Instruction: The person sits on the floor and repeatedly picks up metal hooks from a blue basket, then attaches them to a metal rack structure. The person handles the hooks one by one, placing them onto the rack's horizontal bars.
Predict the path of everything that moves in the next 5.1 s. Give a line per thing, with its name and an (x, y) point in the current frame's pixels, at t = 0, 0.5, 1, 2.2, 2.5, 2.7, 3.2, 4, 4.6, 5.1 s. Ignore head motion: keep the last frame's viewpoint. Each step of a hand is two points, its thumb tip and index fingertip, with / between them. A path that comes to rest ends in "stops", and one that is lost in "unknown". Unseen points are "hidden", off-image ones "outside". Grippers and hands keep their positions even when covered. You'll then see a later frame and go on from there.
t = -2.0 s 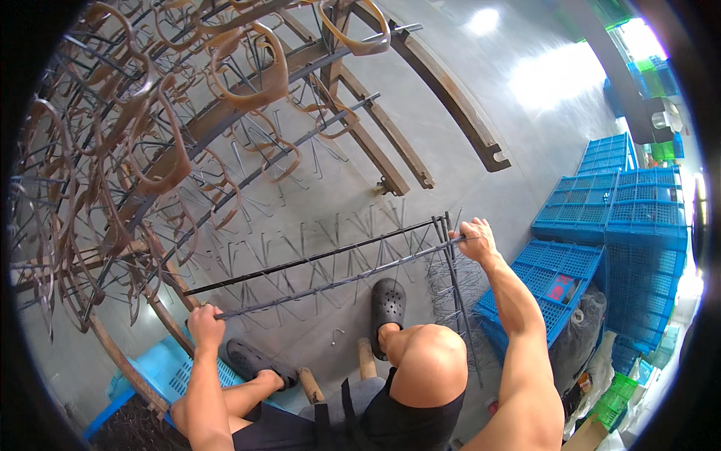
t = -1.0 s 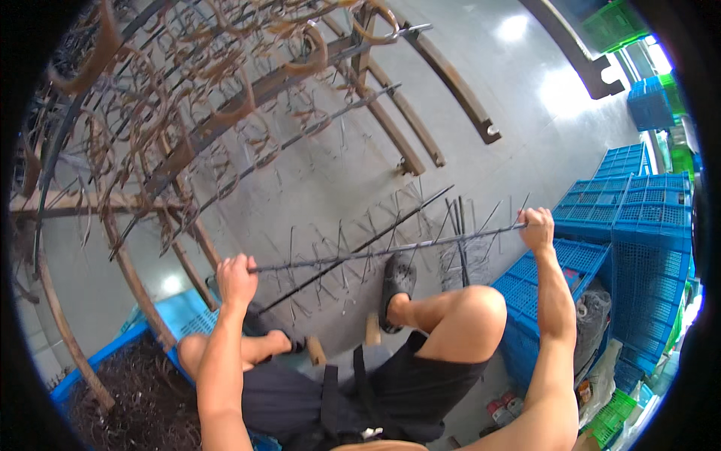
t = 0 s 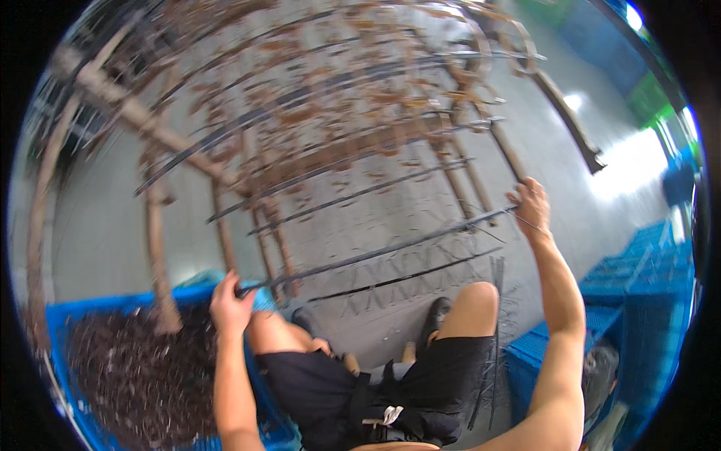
metal rod with wire hooks: (385, 250) (386, 236) (385, 224) (384, 222) (387, 236) stops
brown eyeglass frame: hidden hidden hidden hidden hidden (212, 344) (226, 358) (256, 383) (521, 209) (521, 206)
left hand: (254, 291)/(238, 277) (253, 295)/(230, 281) (252, 292)/(238, 281) (254, 293)/(241, 281) (244, 325)/(228, 318) (230, 346)/(214, 345) (239, 364)/(233, 366) (220, 363)/(208, 364) (202, 363)/(189, 361) (220, 359)/(214, 359)
right hand: (509, 195)/(519, 187) (532, 227)/(549, 208) (546, 306)/(561, 293) (537, 295)/(547, 282) (517, 292)/(525, 276) (435, 309)/(437, 291) (242, 383)/(246, 368) (279, 369)/(271, 359) (536, 217)/(529, 213) (533, 210)/(526, 209)

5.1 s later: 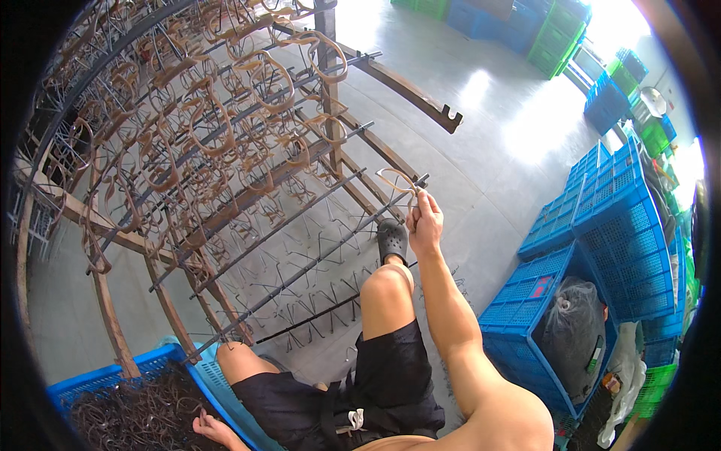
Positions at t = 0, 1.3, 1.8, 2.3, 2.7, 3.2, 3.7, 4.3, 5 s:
brown eyeglass frame: (400, 192) (381, 193) (381, 189) (385, 189) stops
brown eyeglass frame: hidden (191, 405) (275, 382) (316, 366) (321, 337) (372, 215) (358, 216) (345, 225) (343, 223)
brown eyeglass frame: hidden (206, 418) (283, 401) (314, 389) (324, 367) (314, 368) (306, 369) (331, 363) (315, 345)
left hand: (199, 417)/(196, 419) (184, 431)/(186, 421) (256, 410)/(263, 399) (289, 390)/(294, 381) (300, 366)/(302, 354) (311, 366)/(307, 359) (290, 371)/(285, 361) (318, 389)/(322, 374) (310, 378)/(307, 362)
right hand: (420, 191)/(413, 193) (400, 191)/(392, 187) (400, 190)/(393, 185) (404, 186)/(398, 183) (380, 251)/(391, 234) (387, 220)/(384, 214) (374, 206)/(366, 206) (352, 214)/(348, 207) (350, 212)/(348, 208)

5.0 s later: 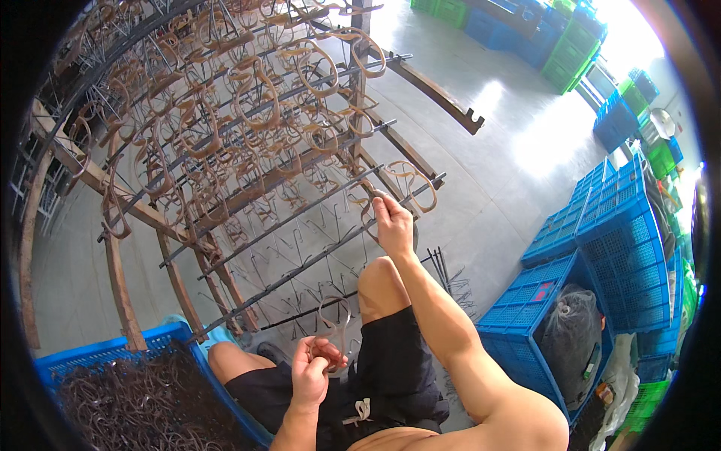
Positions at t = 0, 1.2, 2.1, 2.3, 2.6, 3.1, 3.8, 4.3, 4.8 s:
brown eyeglass frame: (332, 327) (352, 231) (329, 231) (327, 233) (336, 229) (341, 232) stops
brown eyeglass frame: hidden hidden (193, 392) (187, 385) (192, 383) (255, 348) (308, 250) (297, 252) (290, 256)
brown eyeglass frame: hidden hidden hidden hidden hidden hidden (187, 363) (187, 367) (196, 388)
left hand: (325, 360)/(323, 343) (275, 345)/(271, 337) (188, 391)/(187, 388) (177, 385)/(181, 383) (168, 391)/(170, 384) (214, 362)/(223, 349) (192, 386)/(192, 388) (198, 395)/(202, 396) (208, 393)/(208, 392)
right hand: (376, 201)/(373, 198) (360, 259)/(354, 252) (342, 227)/(338, 220) (337, 229)/(339, 222) (347, 219)/(346, 214) (287, 343)/(277, 328) (321, 240)/(320, 238) (314, 242)/(308, 245) (302, 249)/(305, 241)

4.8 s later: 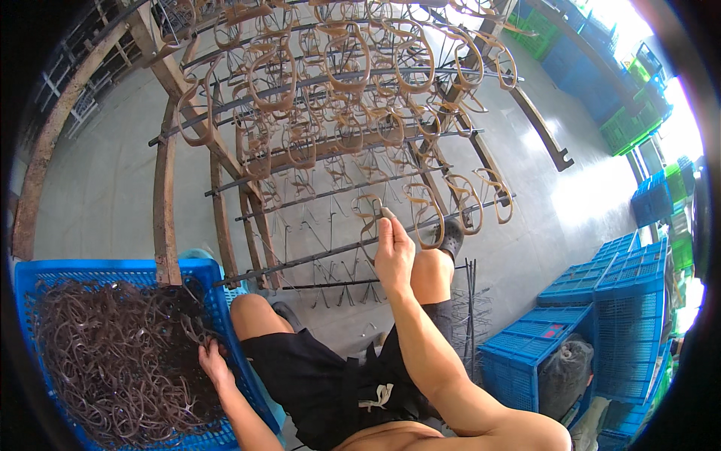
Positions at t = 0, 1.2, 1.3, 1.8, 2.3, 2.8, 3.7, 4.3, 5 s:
brown eyeglass frame: (370, 223) (380, 228) (384, 224) (362, 240) (384, 223) (381, 229) stops
brown eyeglass frame: (198, 330) (187, 321) (190, 314) (203, 312) (221, 309) (300, 302) (336, 235) (320, 239) (326, 236)
brown eyeglass frame: hidden (206, 338) (209, 332) (226, 335) (248, 338) (290, 304) (239, 327) (236, 326) (257, 312)
left hand: (210, 340)/(209, 337) (197, 336)/(204, 334) (198, 333)/(203, 331) (226, 307)/(235, 302) (231, 331)/(246, 334) (302, 331)/(303, 319) (247, 344)/(246, 349) (255, 339)/(228, 328) (262, 326)/(257, 323)
right hand: (385, 221)/(385, 213) (396, 230)/(394, 232) (397, 231)/(395, 234) (368, 240)/(367, 232) (400, 226)/(392, 225) (326, 326)/(323, 304) (355, 247)/(348, 242) (332, 247)/(332, 233) (338, 241)/(338, 230)

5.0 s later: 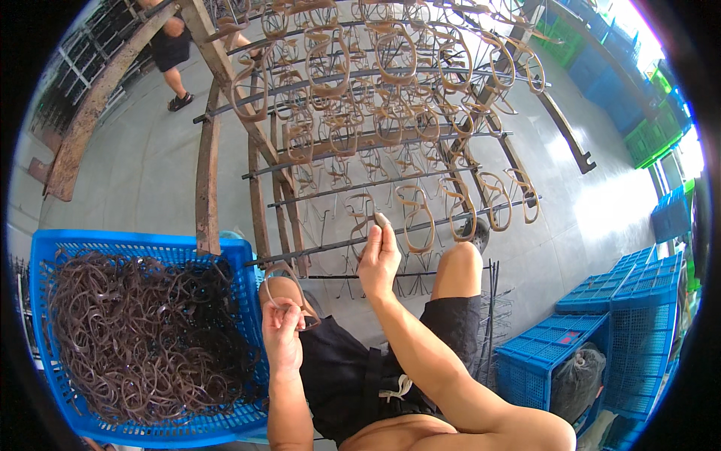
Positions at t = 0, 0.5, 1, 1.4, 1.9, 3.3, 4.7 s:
brown eyeglass frame: (363, 223) (367, 226) (370, 228) (365, 227) (367, 225) (376, 233) (376, 233)
brown eyeglass frame: (290, 293) (315, 288) (319, 292) (322, 287) (325, 288) (324, 235) (335, 230)
left hand: (293, 307)/(288, 303) (321, 293)/(314, 288) (315, 292)/(313, 287) (318, 288)/(318, 284) (321, 288)/(321, 284) (304, 253)/(302, 252) (311, 249)/(318, 258)
right hand: (374, 229)/(374, 219) (376, 247)/(385, 229) (380, 253)/(389, 241) (353, 253)/(385, 228) (357, 253)/(387, 227) (337, 244)/(341, 231) (338, 244)/(340, 238)

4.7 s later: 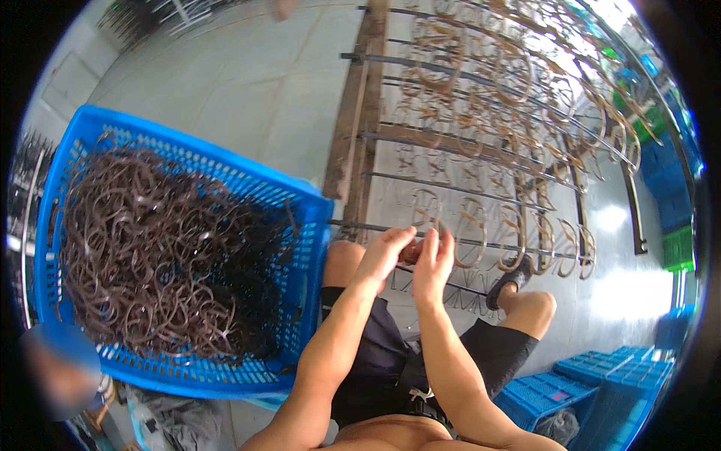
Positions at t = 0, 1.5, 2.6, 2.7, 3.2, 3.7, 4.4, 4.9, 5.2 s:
metal rod with wire hooks: (467, 240) (478, 242) (486, 244) (485, 244) (492, 245) (491, 244) (469, 241) stops
brown eyeglass frame: (426, 220) hidden (410, 231) stops
brown eyeglass frame: hidden (557, 269) (591, 256) stops
brown eyeglass frame: hidden hidden hidden hidden hidden hidden hidden (280, 281) (321, 305)
left hand: (407, 230)/(408, 240) (371, 240)/(357, 218) (386, 220)/(376, 218) (383, 221)/(374, 218) (385, 228)/(382, 222) (381, 228)/(376, 223) (290, 248)/(278, 241) (250, 295)/(243, 287) (287, 315)/(276, 308)
right hand: (432, 234)/(431, 229) (546, 272)/(537, 266) (586, 253)/(582, 251) (586, 252)/(582, 247) (578, 249)/(574, 243) (578, 250)/(577, 244) (575, 267)/(589, 266) (320, 286)/(311, 293) (343, 313)/(341, 288)

